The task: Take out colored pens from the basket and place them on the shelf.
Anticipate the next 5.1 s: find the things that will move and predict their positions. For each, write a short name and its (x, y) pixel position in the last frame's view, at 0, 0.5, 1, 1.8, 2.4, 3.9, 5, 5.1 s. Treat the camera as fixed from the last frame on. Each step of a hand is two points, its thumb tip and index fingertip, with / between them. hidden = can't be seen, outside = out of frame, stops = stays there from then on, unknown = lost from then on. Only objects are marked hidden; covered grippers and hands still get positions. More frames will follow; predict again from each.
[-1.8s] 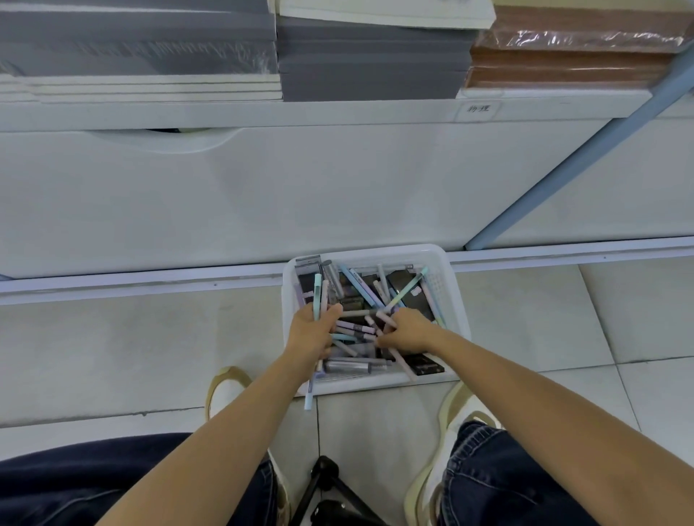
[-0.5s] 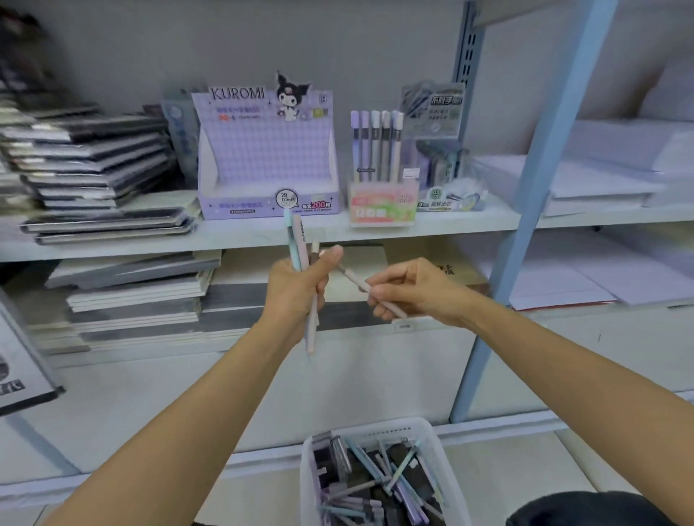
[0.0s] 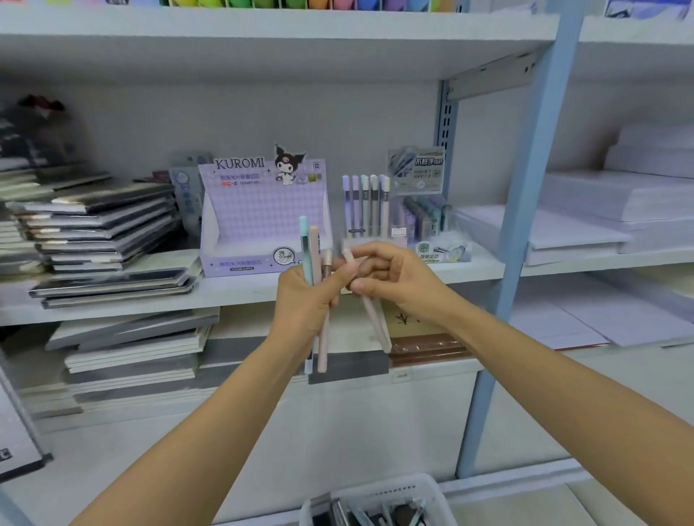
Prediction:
pale pink pen: (368, 300) (385, 173) (353, 190) (357, 194) stops
pale pink pen: (324, 314) (311, 247) (309, 234) (326, 221) (376, 168) (348, 199) stops
pale pink pen: (317, 273) (306, 214) (306, 208) (304, 214) (313, 209) (315, 196) (334, 185) (349, 192)
mint green pen: (307, 266) (299, 212) (295, 212) (298, 208) (305, 216) (300, 217) (273, 187) (291, 185)
lavender-blue gradient pen: (310, 325) (294, 269) (288, 265) (292, 265) (311, 271) (297, 270) (295, 241) (300, 241)
left hand: (352, 261)/(346, 271) (324, 218)/(339, 215) (325, 205)/(331, 195) (335, 208)/(330, 216) (329, 223)/(334, 216) (323, 212)/(333, 218) (314, 175)/(313, 178) (331, 179)/(331, 184)
right hand: (353, 285)/(345, 254) (398, 150)/(400, 142) (357, 178)/(358, 173) (350, 170)/(345, 163) (408, 129)/(402, 131) (355, 173)/(354, 169) (369, 202)/(364, 201) (372, 171)/(362, 167)

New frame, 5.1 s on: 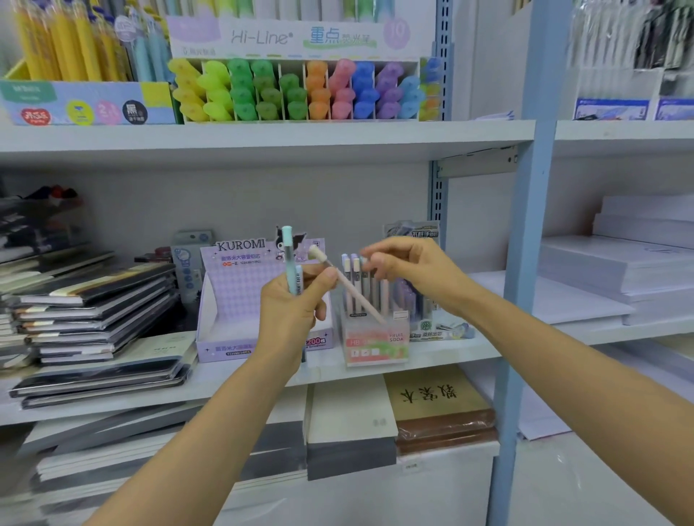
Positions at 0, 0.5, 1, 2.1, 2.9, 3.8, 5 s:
pale pink pen: (349, 286) (379, 250) (375, 282) (369, 288) stops
mint green pen: (292, 275) (317, 276) (315, 283) (347, 264) (383, 282) (378, 290) (378, 290)
lavender-blue gradient pen: (300, 331) (321, 325) (316, 332) hidden (332, 286) (349, 292) (402, 249)
left hand: (331, 269)/(331, 273) (328, 283)/(343, 278) (329, 278)/(344, 276) (353, 277)/(354, 291) (335, 292)/(353, 289) (353, 301)/(357, 301) (373, 328)/(372, 292)
right hand: (372, 259)/(361, 254) (396, 203)/(389, 202) (380, 248)/(375, 251) (373, 223)/(362, 227) (392, 250)/(388, 256) (363, 260)/(354, 251) (422, 208)/(412, 211)

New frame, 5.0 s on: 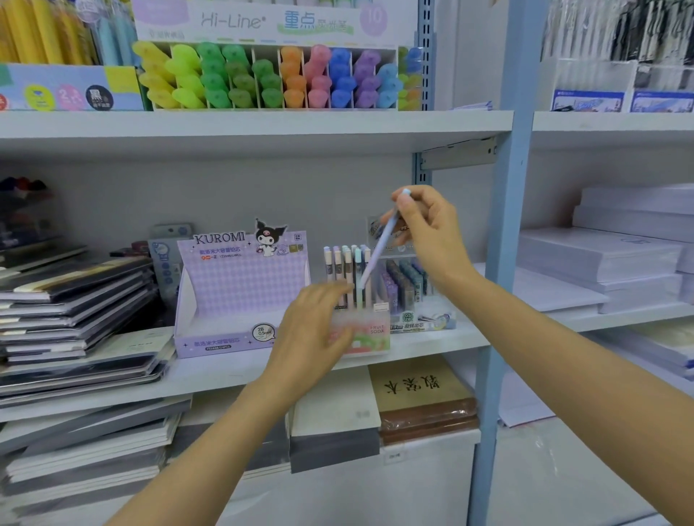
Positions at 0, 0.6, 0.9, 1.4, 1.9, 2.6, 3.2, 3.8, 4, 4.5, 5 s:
lavender-blue gradient pen: (382, 241) (372, 277) (367, 284) stops
left hand: (353, 320)/(353, 284) (350, 341)/(354, 296) (350, 341)/(354, 295) outside outside outside outside outside outside outside outside
right hand: (401, 199)/(391, 202) (373, 246)/(370, 239) (368, 261)/(365, 249) (328, 494)/(321, 500) outside outside outside outside outside outside outside

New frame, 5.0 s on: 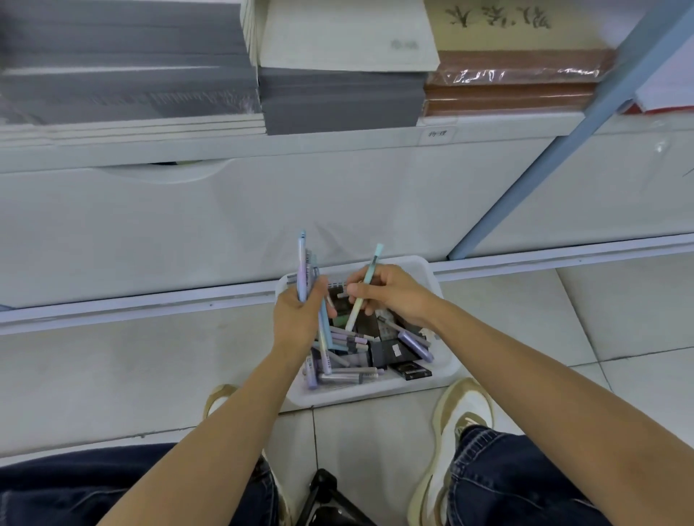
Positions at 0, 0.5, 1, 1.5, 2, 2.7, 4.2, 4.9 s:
mint green pen: (364, 286) (407, 123) hidden hidden hidden hidden hidden hidden
light blue pen: (324, 320) (314, 212) hidden hidden hidden hidden hidden hidden
purple gradient pen: (323, 345) (284, 264) hidden hidden hidden hidden hidden hidden
light blue pen: (304, 277) (293, 142) hidden hidden hidden hidden hidden hidden
lavender-blue gradient pen: (301, 282) (277, 162) hidden hidden hidden hidden hidden hidden
left hand: (322, 276)/(326, 300) (349, 189)/(333, 214) unknown
right hand: (349, 289)/(346, 288) (423, 60)/(395, 78) unknown

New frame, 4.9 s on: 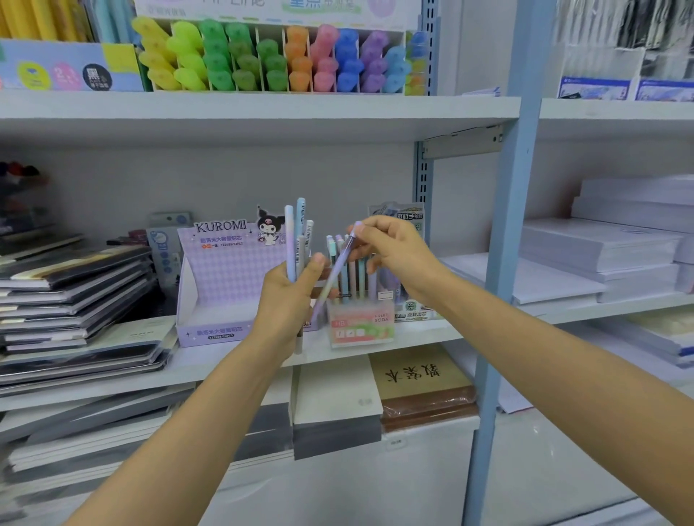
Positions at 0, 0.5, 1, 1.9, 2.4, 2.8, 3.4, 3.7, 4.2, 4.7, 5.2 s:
purple gradient pen: (333, 275) (370, 250) (356, 266) (373, 278) hidden hidden hidden hidden hidden hidden hidden
grey pen: (306, 271) (306, 284) (306, 296) (339, 287) (350, 271) (389, 245) (370, 265) (363, 270) (364, 281) hidden hidden
blue-grey pen: (300, 293) (299, 300) (298, 307) (321, 292) (290, 276) (317, 270) (326, 280) (328, 283) (336, 280) (351, 261) (351, 252)
light blue pen: (300, 247) (302, 267) (301, 266) (319, 267) (284, 258) (312, 254) (321, 268) (323, 270) (331, 269) (291, 265) (281, 244)
lavender-blue gradient pen: (291, 256) (295, 271) (294, 273) (309, 276) (272, 269) (296, 258) (307, 276) (308, 278) (315, 276) (278, 275) (274, 258)
left hand: (318, 253)/(328, 263) (305, 261)/(316, 285) (315, 267)/(315, 287) (335, 276)/(342, 290) (315, 264)/(319, 277) (317, 254)/(335, 261) (322, 274)/(339, 279) (326, 275)/(341, 280) (332, 276)/(346, 282) (314, 275)/(316, 279) (303, 251)/(300, 264)
right hand: (356, 227)/(349, 236) (387, 217)/(383, 222) (356, 240)/(357, 231) (358, 232)/(357, 245) (369, 261)/(368, 264) (367, 214)/(359, 205) (370, 238)/(374, 235) (360, 245)/(365, 235) (351, 233)/(352, 240) (383, 242)/(386, 246) (339, 249)/(327, 211)

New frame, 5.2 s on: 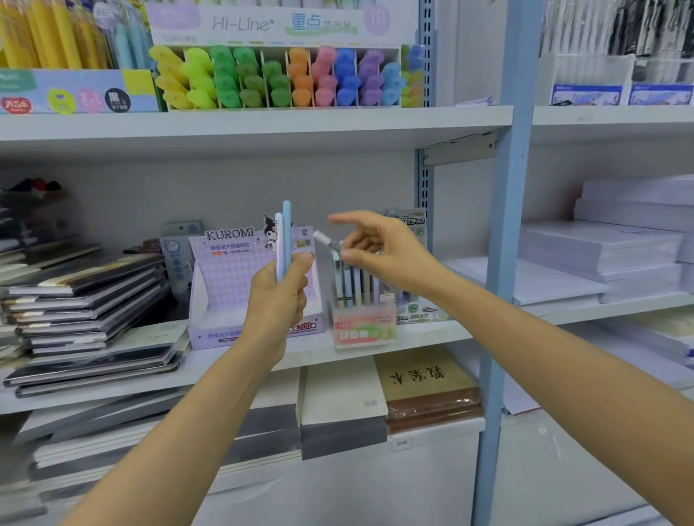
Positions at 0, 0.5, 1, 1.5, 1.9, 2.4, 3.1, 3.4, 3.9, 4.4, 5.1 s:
blue-grey pen: (352, 256) (350, 241) (343, 267) (344, 276) (353, 279) hidden hidden hidden hidden hidden hidden
light blue pen: (286, 249) (301, 268) (314, 276) (310, 275) (323, 264) (343, 278) (356, 263) (350, 264) (349, 264) (353, 267) (354, 282)
lavender-blue gradient pen: (280, 262) (287, 277) (298, 286) (294, 285) (278, 280) (281, 264) (302, 276) (304, 277) (313, 282) (313, 281) (328, 277)
left hand: (307, 256)/(305, 268) (301, 279)/(321, 280) (309, 283)/(323, 283) (305, 282)/(322, 283) (310, 277)/(316, 281) (327, 258)/(323, 271) (312, 277)/(320, 290) (313, 275)/(325, 289) (320, 285)/(331, 282) (318, 285)/(331, 282) (331, 287)/(343, 282)
right hand: (342, 254)/(329, 218) (361, 215)/(369, 196) (343, 251)/(346, 236) (340, 241)/(336, 232) (358, 234)/(355, 232) (349, 278)/(337, 267) (358, 264)/(357, 251) (352, 257)/(354, 257) (349, 260)/(348, 236) (356, 261)/(351, 242) (333, 243)/(327, 239)

